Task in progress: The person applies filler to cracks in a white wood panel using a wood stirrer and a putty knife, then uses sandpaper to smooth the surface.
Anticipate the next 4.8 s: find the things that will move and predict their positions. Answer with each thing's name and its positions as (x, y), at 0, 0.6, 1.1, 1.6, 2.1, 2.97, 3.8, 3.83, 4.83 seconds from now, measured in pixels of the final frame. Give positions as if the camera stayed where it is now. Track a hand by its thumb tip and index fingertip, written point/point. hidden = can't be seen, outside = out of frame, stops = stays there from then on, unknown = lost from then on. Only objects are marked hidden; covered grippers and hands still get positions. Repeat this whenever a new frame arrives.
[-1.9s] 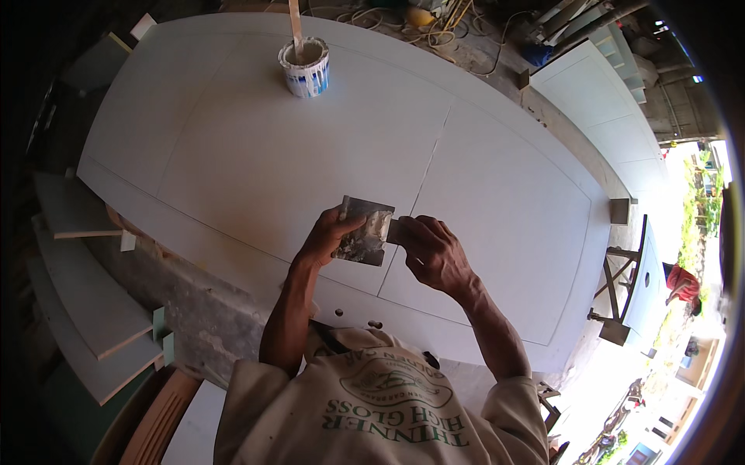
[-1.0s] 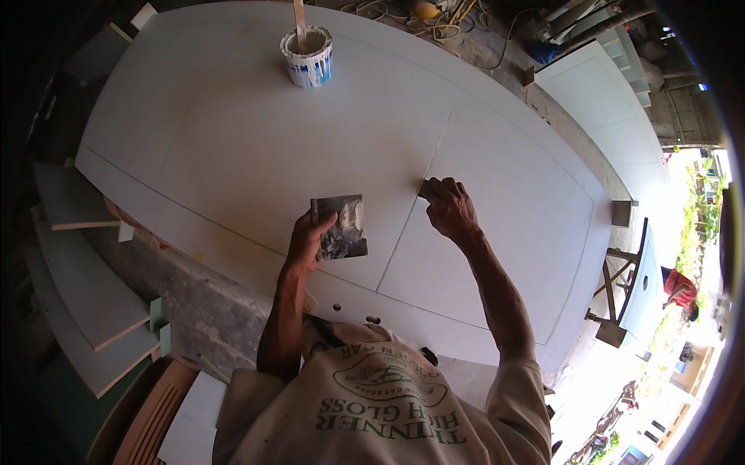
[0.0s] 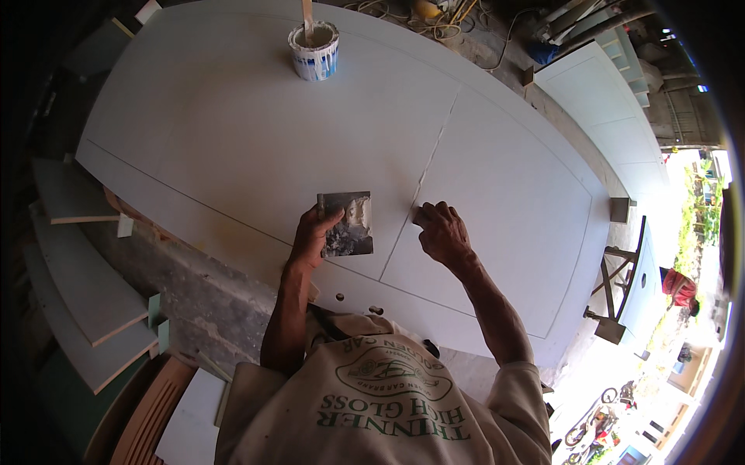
wide metal scraper plate with filler: (346, 223) (353, 232) (341, 239) (337, 240) (334, 243) (332, 242) (323, 245) (322, 245) (313, 278)
small metal putty blade: (420, 216) (376, 229) (407, 225) (411, 243) (406, 259) (404, 270) (408, 246) (408, 246) (327, 251)
short flat wooden stick: (313, 292) (313, 292) (313, 292) (313, 292) (313, 292) (313, 292) (313, 292) (313, 292) (302, 274)
left hand: (341, 209)/(345, 204) (355, 220)/(360, 217) (338, 225)/(342, 221) (333, 226)/(336, 219) (328, 229)/(332, 220) (324, 229)/(328, 218) (316, 232)/(320, 220) (315, 232)/(320, 220) (297, 270)/(304, 250)
right hand: (432, 230)/(420, 219) (390, 243)/(377, 233) (418, 240)/(407, 230) (420, 257)/(411, 247) (415, 274)/(406, 263) (414, 276)/(405, 267) (421, 259)/(406, 248) (421, 261)/(406, 250) (340, 253)/(330, 245)

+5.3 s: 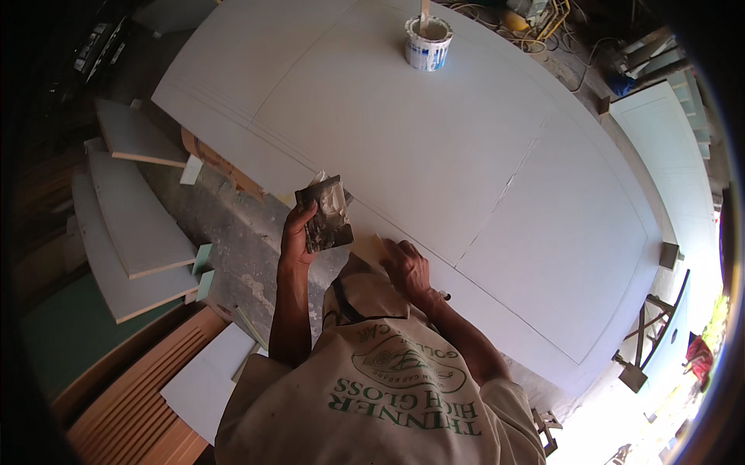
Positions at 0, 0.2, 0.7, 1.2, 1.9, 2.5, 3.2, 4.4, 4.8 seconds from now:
wide metal scraper plate with filler: (326, 214) (334, 206) (340, 198) (346, 193) (353, 195) (358, 194) (376, 204) (351, 205) (352, 200)
small metal putty blade: (346, 199) (357, 193) (362, 189) (369, 188) (376, 189) (384, 191) (403, 207) (375, 201) (374, 196)
short flat wooden stick: (380, 248) (424, 218) (561, 113) (555, 113) (547, 125) (515, 185) (459, 271) (546, 139) (552, 110)
left hand: (312, 204)/(319, 186) (326, 194)/(337, 178) (332, 183)/(343, 173) (339, 179)/(348, 171) (347, 179)/(357, 171) (355, 177)/(370, 170) (376, 187)/(392, 182) (346, 188)/(359, 181) (346, 184)/(357, 178)
right hand: (383, 260)/(389, 243) (427, 229)/(431, 223) (556, 123)/(558, 128) (550, 123)/(552, 127) (543, 137)/(543, 141) (509, 200)/(510, 205) (450, 282)/(456, 279) (541, 150)/(542, 151) (548, 120)/(550, 124)

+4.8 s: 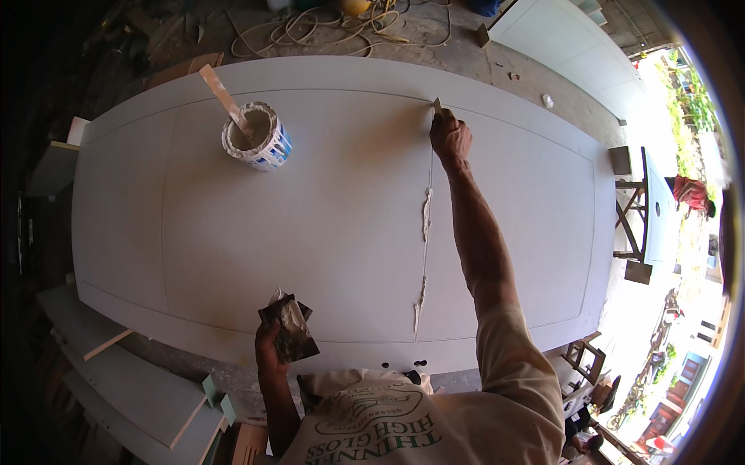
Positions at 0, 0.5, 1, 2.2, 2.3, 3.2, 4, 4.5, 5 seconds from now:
wide metal scraper plate with filler: (289, 329) (289, 325) (291, 327) (317, 339) (329, 335) (368, 315) (309, 313) (293, 303) (290, 303)
small metal putty blade: (305, 312) (307, 308) (309, 311) (341, 328) hidden hidden hidden hidden hidden
short flat wooden stick: (438, 108) (437, 110) (435, 195) (419, 338) (429, 337) (396, 339) (448, 134) (435, 106) (434, 118)
left hand: (275, 321)/(280, 301) (274, 318)/(280, 298) (275, 319)/(283, 296) (308, 328)/(319, 310) (320, 325)/(330, 309) (357, 308)/(358, 293) (294, 311)/(289, 293) (277, 299)/(273, 282) (273, 299)/(270, 282)
right hand: (437, 115)/(440, 116) (439, 118)/(440, 121) (435, 205)/(438, 205) (422, 349)/(424, 346) (434, 349)/(435, 344) (402, 355)/(403, 346) (451, 145)/(451, 147) (433, 114)/(437, 118) (435, 127)/(439, 131)

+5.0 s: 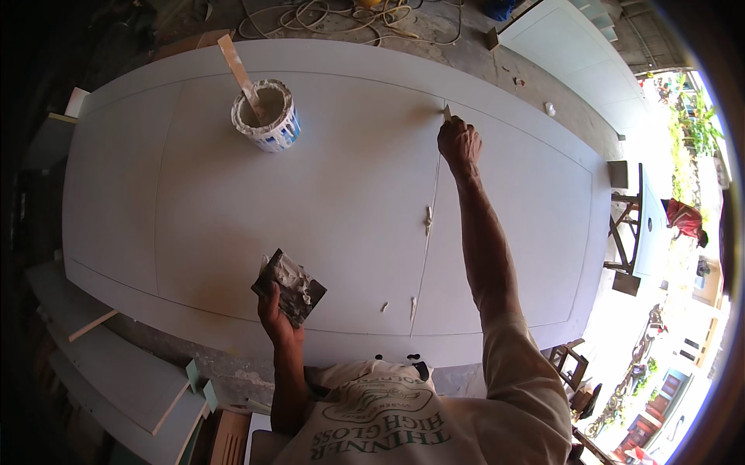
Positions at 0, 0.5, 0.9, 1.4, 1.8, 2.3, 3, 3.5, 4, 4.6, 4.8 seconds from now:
wide metal scraper plate with filler: (290, 288) (292, 288) (305, 291) (315, 302) (324, 311) (362, 333) (331, 320) (295, 306) (303, 292) (317, 308) (331, 313)
small metal putty blade: hidden hidden hidden hidden hidden (385, 321) (455, 203) (439, 103) (411, 229) (393, 325) (404, 328)
short flat wooden stick: (447, 114) (435, 213) (418, 289) (404, 332) (443, 325) (443, 328) stops
left hand: (273, 284)/(270, 265) (277, 283)/(276, 263) (290, 286)/(292, 268) (301, 293)/(304, 273) (313, 303)/(318, 284) (358, 324)/(368, 306) (319, 314)/(325, 292) (278, 296)/(282, 278) (286, 283)/(294, 266) (305, 298)/(315, 283) (324, 301)/(334, 291)
right hand: (448, 123)/(450, 128) (434, 224)/(437, 227) (416, 301)/(420, 300) (403, 343)/(406, 341) (446, 335)/(445, 331) (429, 332)/(433, 318) (457, 210)/(450, 197) (443, 108)/(434, 104) (419, 233)/(411, 231) (401, 332)/(394, 324) (413, 337)/(406, 326)

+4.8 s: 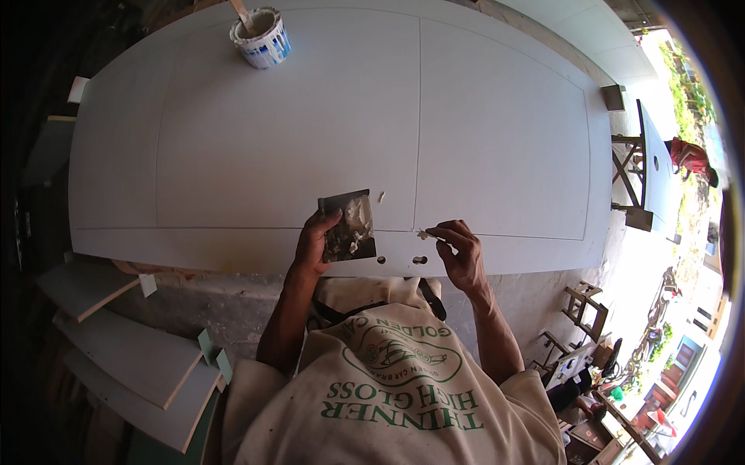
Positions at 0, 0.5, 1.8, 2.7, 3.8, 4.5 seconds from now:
wide metal scraper plate with filler: (348, 226) (364, 227) (333, 225) (361, 270) (362, 282) (360, 284)
small metal putty blade: (428, 234) (393, 226) (427, 226) (377, 245) (373, 255) (370, 258)
short flat wooden stick: (470, 244) (470, 244) (470, 244) (471, 232) (436, 223) (424, 223)
left hand: (339, 210)/(349, 203) (355, 212)/(367, 205) (321, 216)/(327, 202) (347, 264)/(353, 244) (345, 279)/(347, 258) (344, 284)/(345, 262)
right hand: (439, 244)/(430, 230) (404, 253)/(394, 236) (424, 245)/(421, 237) (468, 240)/(470, 228) (445, 225)/(443, 224) (436, 222)/(432, 221)

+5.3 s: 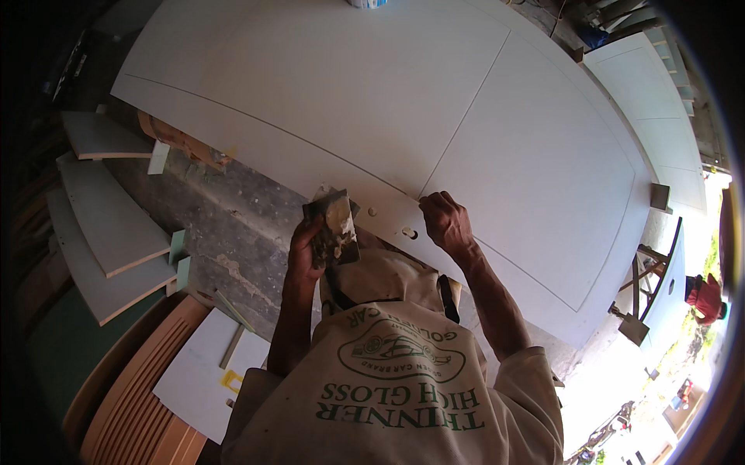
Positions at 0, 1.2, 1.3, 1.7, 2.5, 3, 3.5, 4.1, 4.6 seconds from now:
wide metal scraper plate with filler: (332, 228) (318, 236) (318, 238) (304, 232) (277, 76) (276, 18) outside outside outside
small metal putty blade: (354, 208) (338, 214) (335, 215) (324, 200) (296, 44) (338, 15) (323, 9) (425, 10) (495, 5)
short flat wooden stick: (420, 201) (487, 202) (528, 206) (452, 154) (424, 129) stops
left hand: (317, 219)/(328, 202) (300, 229)/(306, 209) (298, 232)/(304, 211) (282, 223)/(288, 197) (266, 60)/(287, 57) (276, 5)/(287, 8) outside outside outside
right hand: (426, 208)/(424, 205) (484, 214)/(490, 201) (523, 212)/(531, 201) (460, 162)/(452, 156) (297, 53)/(294, 46) (347, 10)/(334, 27) (327, 7)/(320, 20) (434, 8)/(423, 16) (502, 8)/(492, 10)

